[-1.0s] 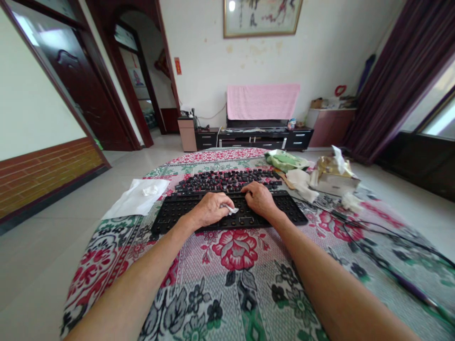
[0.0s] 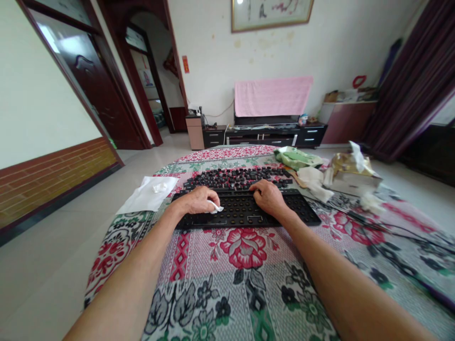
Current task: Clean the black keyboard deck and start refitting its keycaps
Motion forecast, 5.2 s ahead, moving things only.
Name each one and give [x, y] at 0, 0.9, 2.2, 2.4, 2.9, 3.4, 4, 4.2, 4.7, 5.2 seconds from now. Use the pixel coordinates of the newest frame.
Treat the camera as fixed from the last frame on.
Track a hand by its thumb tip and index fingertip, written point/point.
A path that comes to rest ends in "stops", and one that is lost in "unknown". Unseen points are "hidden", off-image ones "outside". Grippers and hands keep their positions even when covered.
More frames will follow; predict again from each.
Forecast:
small crumpled white wipe: [217, 208] [229, 204] [213, 205] [226, 195] [231, 194] [210, 207] [189, 217] [185, 219] [204, 218] [212, 218]
left hand: [212, 208]/[216, 208] [225, 204]/[228, 204] [214, 205]/[217, 204] [225, 196]/[227, 193] [209, 190]/[212, 187] [187, 194]/[190, 191] stops
right hand: [257, 192]/[250, 191] [257, 191]/[251, 191] [257, 191]/[251, 191] [250, 189]/[244, 189] [234, 190]/[234, 192] [214, 205]/[208, 206] [191, 214]/[191, 218] [189, 215]/[190, 219] [208, 212]/[208, 218] [216, 216]/[214, 221]

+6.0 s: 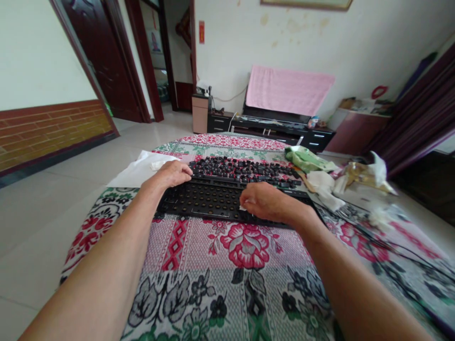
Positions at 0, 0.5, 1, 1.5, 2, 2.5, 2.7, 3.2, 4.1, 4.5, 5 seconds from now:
small crumpled white wipe: [243, 207] [249, 211] [257, 211] [245, 205] [228, 205] [197, 201] [189, 205] hidden hidden [173, 198] [179, 201]
left hand: [188, 178]/[191, 176] [188, 178]/[190, 176] [189, 178]/[190, 175] [188, 178]/[191, 176] [189, 178]/[191, 176] [188, 178]/[192, 176] [188, 178]/[192, 177] [188, 178]/[192, 177] [183, 177]/[191, 175] stops
right hand: [248, 204]/[244, 210] [255, 208]/[251, 216] [256, 212]/[254, 218] [247, 207]/[242, 211] [233, 201]/[231, 205] [205, 199]/[199, 202] [195, 201]/[191, 205] [199, 203]/[195, 206] [204, 196]/[199, 199] [182, 198]/[173, 199] [187, 201]/[180, 203]

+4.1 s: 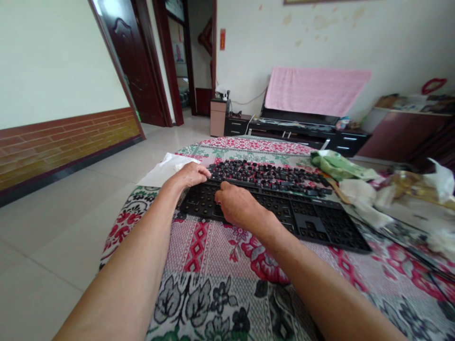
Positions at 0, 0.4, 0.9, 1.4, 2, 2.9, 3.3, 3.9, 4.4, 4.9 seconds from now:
small crumpled white wipe: hidden [196, 200] [201, 203] [258, 212] [261, 214] [261, 216] [260, 217] [337, 210] [398, 205] [399, 220]
left hand: [204, 179]/[211, 177] [199, 180]/[210, 176] [200, 179]/[209, 177] [211, 178]/[208, 178] [210, 178]/[208, 181] [243, 185]/[241, 187] stops
right hand: [225, 199]/[220, 203] [204, 200]/[195, 200] [209, 204]/[202, 205] [268, 218]/[256, 214] [266, 222]/[258, 215] [267, 223]/[259, 217] [265, 223]/[259, 219] [332, 183]/[321, 184] [396, 209]/[391, 199] [336, 195]/[329, 190]

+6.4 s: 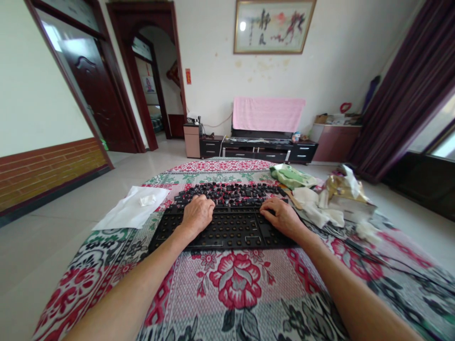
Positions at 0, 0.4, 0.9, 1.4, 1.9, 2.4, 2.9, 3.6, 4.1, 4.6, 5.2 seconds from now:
black keycap: hidden hidden hidden hidden hidden hidden hidden hidden hidden [176, 194] [168, 204]
left hand: [212, 206]/[212, 210] [213, 205]/[213, 208] [213, 205]/[213, 209] [198, 196]/[200, 197] [177, 191]/[183, 190] [176, 192]/[183, 190] [173, 189]/[179, 186] [163, 185]/[169, 180] [173, 185]/[177, 181] [176, 188]/[175, 190] [169, 203]/[167, 205]
right hand: [263, 211]/[261, 213] [263, 210]/[261, 213] [263, 209]/[261, 212] [263, 209]/[262, 213] [262, 209]/[261, 212] [262, 210]/[260, 212] [219, 189]/[216, 190] [196, 185]/[197, 186] [192, 179]/[192, 183] [177, 191]/[173, 194] [172, 206]/[170, 204]

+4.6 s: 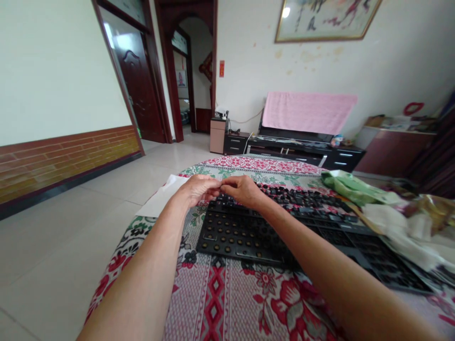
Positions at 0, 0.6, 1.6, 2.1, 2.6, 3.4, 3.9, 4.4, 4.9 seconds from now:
black keycap: [221, 190] [212, 200] [211, 204] [211, 204] hidden hidden hidden hidden hidden
left hand: [223, 184]/[221, 185] [214, 199]/[211, 201] [210, 204]/[210, 206] [209, 207]/[209, 209] [216, 187]/[218, 188] unknown
right hand: [224, 187]/[218, 189] [217, 203]/[213, 201] [215, 206]/[212, 206] [215, 206]/[213, 206] [237, 197]/[234, 205] [276, 191]/[267, 189] [274, 192]/[266, 190] [273, 192]/[265, 190] [251, 202]/[244, 199]

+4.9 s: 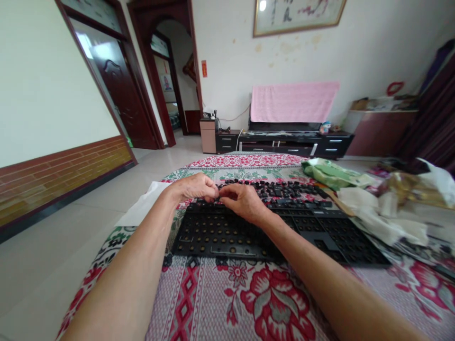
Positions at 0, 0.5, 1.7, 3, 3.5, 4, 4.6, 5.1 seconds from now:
black keycap: [218, 198] [210, 204] [201, 202] [204, 205] [202, 206] [203, 207] hidden hidden
left hand: [216, 197]/[217, 200] [210, 203]/[215, 202] [195, 204]/[200, 201] [198, 207]/[201, 208] stops
right hand: [224, 200]/[219, 198] [215, 205]/[209, 203] [204, 207]/[204, 206] [207, 207]/[205, 208] [206, 208]/[206, 211] [207, 208]/[206, 211] [208, 208]/[205, 212] [230, 179]/[228, 177]

